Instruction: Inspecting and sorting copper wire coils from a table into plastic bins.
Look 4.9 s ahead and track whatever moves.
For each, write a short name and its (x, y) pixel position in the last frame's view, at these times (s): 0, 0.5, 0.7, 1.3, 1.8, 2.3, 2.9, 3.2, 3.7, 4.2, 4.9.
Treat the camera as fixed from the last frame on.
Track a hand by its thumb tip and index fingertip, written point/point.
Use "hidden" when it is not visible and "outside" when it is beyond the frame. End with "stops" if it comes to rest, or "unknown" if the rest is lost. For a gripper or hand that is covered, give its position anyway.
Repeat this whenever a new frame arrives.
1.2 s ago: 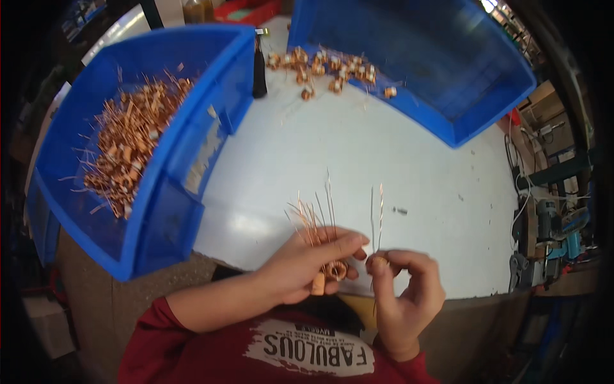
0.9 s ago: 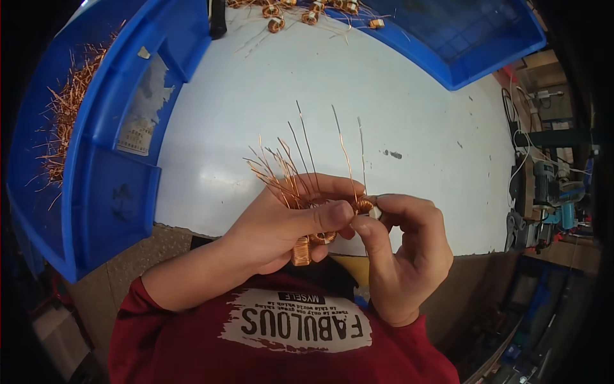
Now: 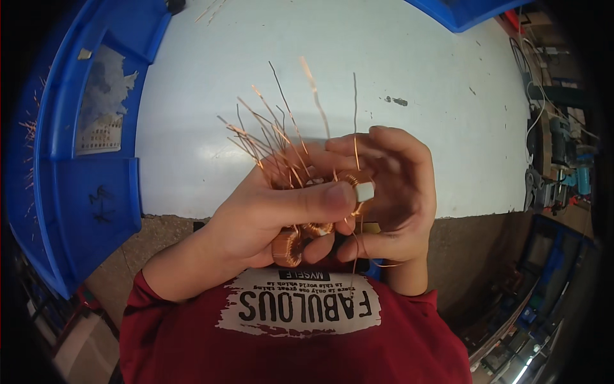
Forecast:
bunch of copper wire coils: (296, 213) (321, 221) (318, 221) (325, 225) (334, 258) (356, 244) (299, 255) (346, 205) (346, 218) (314, 129) (161, 2)
copper wire coil with white band: (353, 193) (376, 210) (373, 206) (373, 209) (386, 239) (395, 232) (330, 250) (399, 185) (425, 160) hidden hidden
left hand: (342, 193)/(355, 164) (367, 203)/(372, 187) (369, 210)/(372, 194) (372, 216)/(372, 191) (383, 251)/(381, 226) (397, 254)/(388, 234) (333, 269)/(320, 238) (398, 206)/(396, 156) (465, 196)/(459, 128) (355, 107)/(347, 104) unknown
right hand: (332, 253)/(378, 121) (385, 256)/(437, 116) (377, 257)/(445, 124) (355, 269)/(411, 113) (384, 285)/(442, 133) (380, 229)/(362, 184) (524, 198)/(514, 198) (535, 194)/(521, 196) (523, 188)/(505, 194) (505, 187)/(486, 190) unknown

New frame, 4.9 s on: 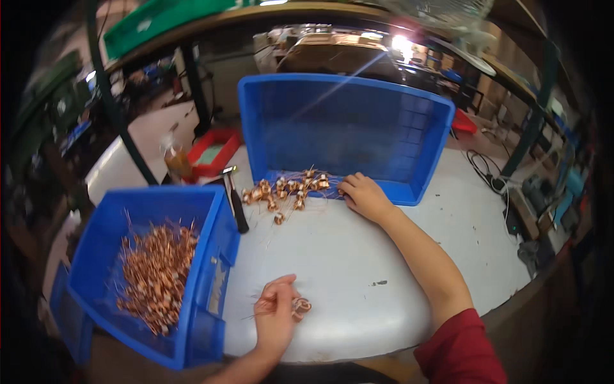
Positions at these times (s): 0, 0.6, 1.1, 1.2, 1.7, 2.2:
bunch of copper wire coils: (298, 308) (328, 342) (339, 340) (337, 343) (327, 335) (327, 339)
copper wire coil with white band: (342, 191) (393, 217) (369, 321) (366, 321) (339, 323) (340, 326)
left hand: (289, 284)/(296, 287) (324, 316)/(331, 327) (346, 323)/(355, 323) (346, 325)/(355, 322) (339, 324)/(345, 320) (337, 327)/(344, 322)
right hand: (346, 192)/(344, 187) (392, 220)/(393, 214) (366, 324)/(370, 314) (363, 325)/(367, 315) (348, 331)/(350, 318) (337, 345)/(346, 305)

